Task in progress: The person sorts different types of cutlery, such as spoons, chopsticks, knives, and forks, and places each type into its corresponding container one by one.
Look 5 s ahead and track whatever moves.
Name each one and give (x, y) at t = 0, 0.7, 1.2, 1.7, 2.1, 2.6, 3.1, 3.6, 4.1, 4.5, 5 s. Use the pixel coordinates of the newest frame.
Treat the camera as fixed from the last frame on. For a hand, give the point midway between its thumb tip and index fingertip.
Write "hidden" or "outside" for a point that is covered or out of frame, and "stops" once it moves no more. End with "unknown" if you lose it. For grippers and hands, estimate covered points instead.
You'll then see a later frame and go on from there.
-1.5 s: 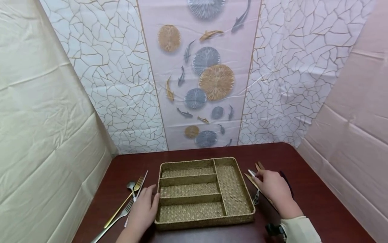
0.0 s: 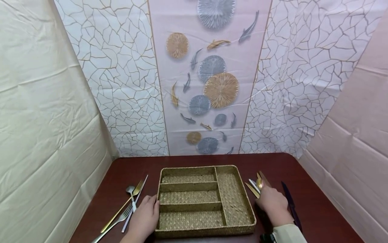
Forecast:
small gold spoon with ornate handle: (259, 194) (262, 193) (265, 190) (263, 181) (258, 175) (249, 166) (227, 159) (209, 163) (200, 166) (195, 172) (194, 172)
right hand: (264, 197) (267, 199) (274, 195) (268, 186) (265, 180) (256, 171) (237, 162) (222, 161) (213, 163) (206, 166) (205, 168)

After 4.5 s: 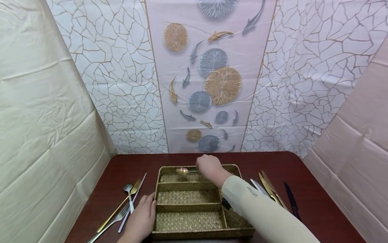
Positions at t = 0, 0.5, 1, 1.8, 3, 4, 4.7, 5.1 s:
right hand: (205, 166) (205, 168) (199, 171) (198, 174) (200, 174) (226, 160) (254, 169) (268, 184)

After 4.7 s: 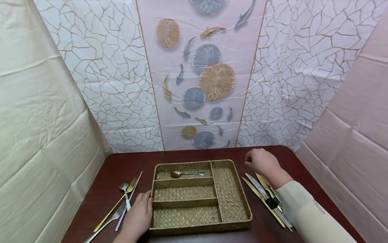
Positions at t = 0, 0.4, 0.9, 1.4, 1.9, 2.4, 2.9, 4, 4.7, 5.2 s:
small white-handled fork: (257, 186) (257, 186) (257, 186) (256, 184) (257, 179) (251, 159) (220, 156) (178, 187) (180, 190) hidden
right hand: (248, 163) (262, 177) (263, 185) (262, 186) (262, 182) (255, 161) (225, 156) (186, 186) (189, 189) (196, 188)

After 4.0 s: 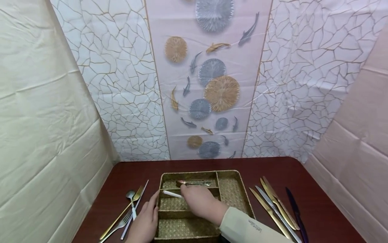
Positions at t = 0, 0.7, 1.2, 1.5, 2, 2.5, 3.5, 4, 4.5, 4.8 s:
right hand: (191, 196) (194, 199) (201, 198) (212, 193) (229, 189) (236, 186) (270, 196) (274, 211) (275, 217) (276, 217)

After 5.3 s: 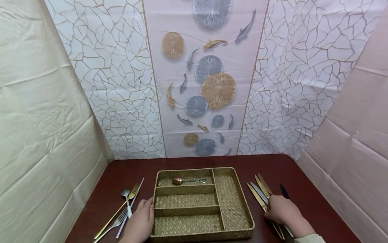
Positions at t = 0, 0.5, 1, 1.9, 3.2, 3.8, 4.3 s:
gold table knife: (266, 210) (265, 207) (261, 199) (237, 196) (224, 203) stops
right hand: (272, 213) (271, 211) (268, 204) (244, 199) (231, 201) stops

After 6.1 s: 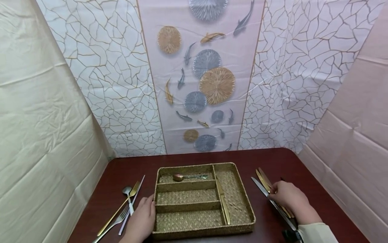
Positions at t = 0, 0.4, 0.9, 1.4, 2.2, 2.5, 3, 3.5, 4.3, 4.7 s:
silver table knife: (273, 203) (271, 201) (268, 204) (269, 206) (267, 205) (267, 204) (266, 203) (258, 189) (235, 193) (232, 194)
right hand: (272, 195) (273, 202) (271, 205) (275, 207) (273, 209) (271, 209) (271, 207) (264, 194) (240, 195) (235, 196)

